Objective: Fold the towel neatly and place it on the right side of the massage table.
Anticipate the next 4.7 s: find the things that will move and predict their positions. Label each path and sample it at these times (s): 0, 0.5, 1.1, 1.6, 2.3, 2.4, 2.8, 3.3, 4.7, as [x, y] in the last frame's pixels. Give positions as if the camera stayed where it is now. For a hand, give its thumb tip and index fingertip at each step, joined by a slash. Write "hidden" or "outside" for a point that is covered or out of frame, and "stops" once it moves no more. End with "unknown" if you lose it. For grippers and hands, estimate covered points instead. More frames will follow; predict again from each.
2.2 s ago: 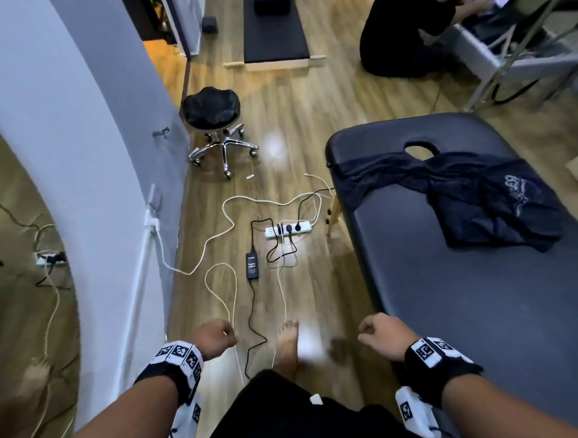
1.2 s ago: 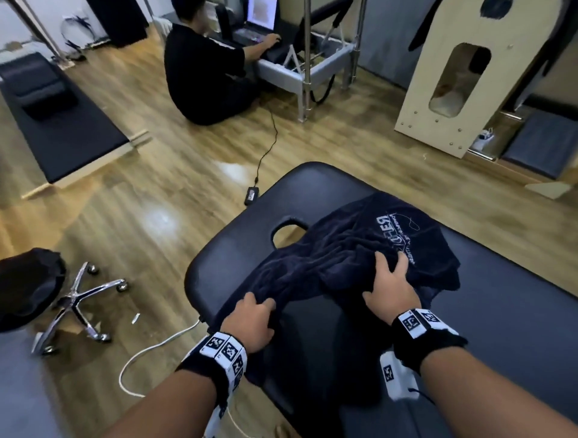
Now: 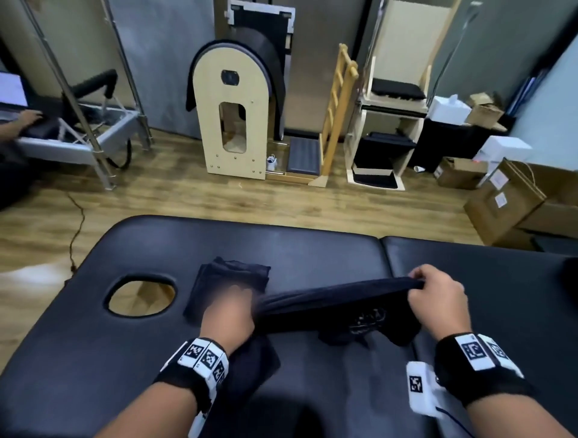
dark navy towel with white logo: [325, 312] [411, 335] [465, 320] [515, 327] [557, 327] [559, 334] outside [553, 325] [565, 324]
left hand: [243, 313]/[247, 306] [423, 315]/[421, 310] [439, 298]/[453, 304] outside/[567, 319] outside outside outside outside/[574, 298] outside
right hand: [422, 294]/[411, 283] [442, 338]/[435, 306] [573, 306]/[562, 299] [566, 305]/outside outside outside outside outside outside

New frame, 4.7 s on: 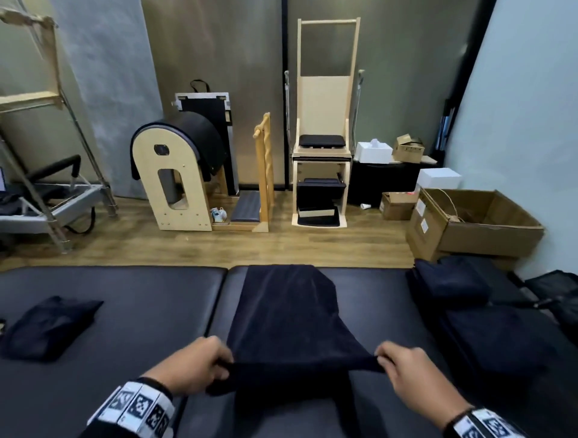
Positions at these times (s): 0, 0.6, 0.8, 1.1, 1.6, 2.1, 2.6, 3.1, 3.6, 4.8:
dark navy towel with white logo: [289, 325] [306, 435] [292, 352] [280, 186] [324, 240] [322, 372] [314, 341] [307, 309] [310, 313] [319, 287]
left hand: [224, 368]/[226, 370] [222, 399]/[224, 409] [227, 294]/[227, 301] [212, 84]/[219, 83] [230, 230]/[238, 226] [245, 424]/outside [255, 315]/[249, 321] [263, 263]/[263, 262] [268, 278]/[270, 272] [263, 320]/[269, 320]
right hand: [379, 353]/[376, 352] [403, 428]/[405, 435] [369, 304]/[371, 310] [391, 100]/[386, 92] [414, 241]/[407, 235] outside [391, 336]/[391, 340] [357, 270]/[354, 270] [346, 282]/[343, 276] [389, 320]/[381, 319]

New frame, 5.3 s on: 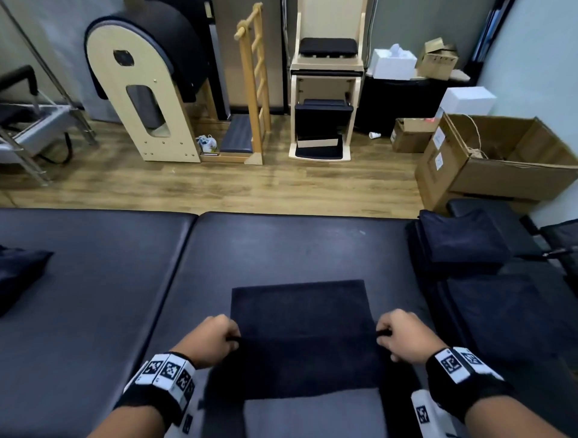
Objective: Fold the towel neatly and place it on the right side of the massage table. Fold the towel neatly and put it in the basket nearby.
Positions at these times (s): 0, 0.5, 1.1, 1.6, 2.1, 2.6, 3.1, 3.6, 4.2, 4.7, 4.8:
dark navy towel with white logo: [305, 339] [299, 309] [307, 333] [330, 362] [339, 340] [340, 307] [349, 323] outside [561, 422] [509, 430] [509, 430]
left hand: [232, 344]/[236, 348] [238, 287]/[242, 281] [265, 355]/[257, 349] outside/[288, 411] [286, 400]/[290, 384] [324, 290]/[308, 281] [330, 325]/[317, 322] outside outside outside outside
right hand: [383, 341]/[382, 342] [360, 283]/[359, 277] [323, 323]/[324, 304] outside [344, 411]/[342, 396] [364, 309]/[385, 302] [363, 337]/[371, 332] outside outside/[531, 404] outside outside

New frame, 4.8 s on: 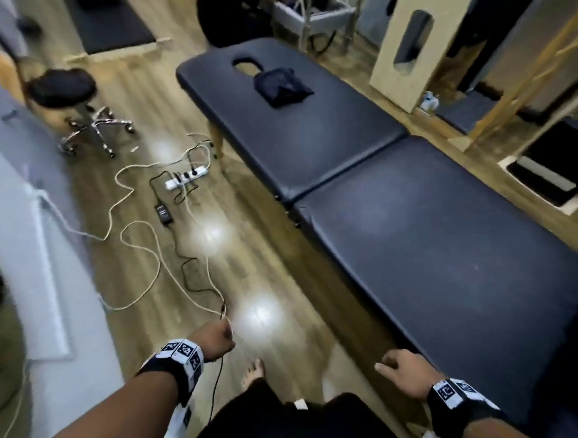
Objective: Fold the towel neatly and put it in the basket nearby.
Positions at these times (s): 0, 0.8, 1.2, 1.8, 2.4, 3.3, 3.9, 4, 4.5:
dark navy towel with white logo: [282, 87] [282, 87] [282, 87] [282, 87] [292, 90] [333, 113] [352, 168] [351, 160] [409, 145]
left hand: [229, 346]/[222, 352] [146, 250]/[146, 255] [184, 140]/[180, 144] [261, 75]/[260, 71] [264, 44]/[267, 41] [332, 44]/[331, 43] [378, 70]/[380, 65] [396, 66]/[398, 60] [428, 49]/[423, 45]
right hand: [372, 364]/[382, 371] [245, 207]/[251, 210] [242, 144]/[246, 149] [256, 94]/[258, 98] [266, 55]/[260, 52] [344, 57]/[344, 59] [402, 98]/[410, 88] [403, 64]/[412, 50] [485, 48]/[486, 39]

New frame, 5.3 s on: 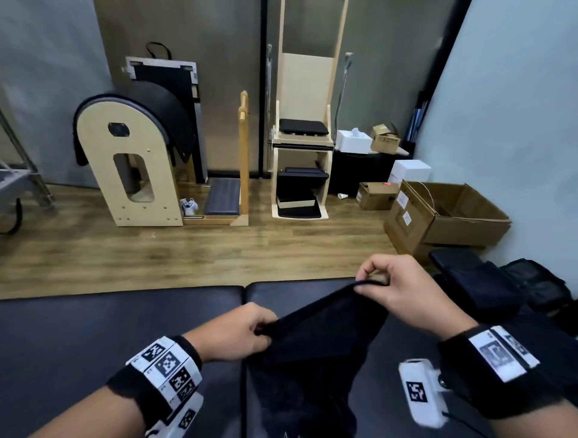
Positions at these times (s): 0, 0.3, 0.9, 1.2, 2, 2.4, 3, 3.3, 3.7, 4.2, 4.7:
dark navy towel with white logo: [312, 361] [295, 305] [330, 231] [378, 362] [374, 430] [336, 383] [330, 367] [328, 363] [323, 273] [341, 344] [353, 392]
left hand: [271, 342]/[282, 344] [244, 230]/[238, 234] [274, 166]/[281, 162] outside [311, 432]/outside [277, 334]/[282, 336] [266, 323]/[269, 320] [264, 321]/[264, 321] [269, 242]/[274, 239] [293, 411]/[295, 406] [288, 387]/[298, 383]
right hand: [353, 293]/[360, 289] [365, 215]/[358, 215] [478, 177]/[473, 171] [498, 391]/[504, 395] [459, 402]/[461, 407] [378, 355]/[383, 355] [360, 310]/[358, 306] [361, 302]/[358, 301] [391, 240]/[388, 238] [428, 384]/[417, 381] [415, 355]/[412, 353]

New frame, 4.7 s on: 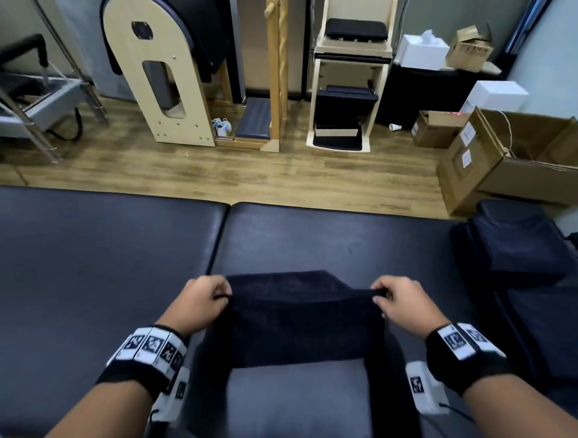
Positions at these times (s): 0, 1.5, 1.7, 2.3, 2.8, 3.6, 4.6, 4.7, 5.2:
dark navy towel with white logo: [298, 321] [290, 334] [298, 358] [299, 358] [300, 307] [306, 309] outside outside outside
left hand: [221, 301]/[229, 299] [236, 346]/[228, 345] [251, 414]/[243, 415] outside [282, 281]/[285, 271] [295, 309]/[276, 301] outside outside outside
right hand: [377, 300]/[372, 297] [314, 322]/[315, 311] [322, 373]/[323, 359] outside [338, 296]/[339, 281] [322, 315]/[341, 316] outside outside outside

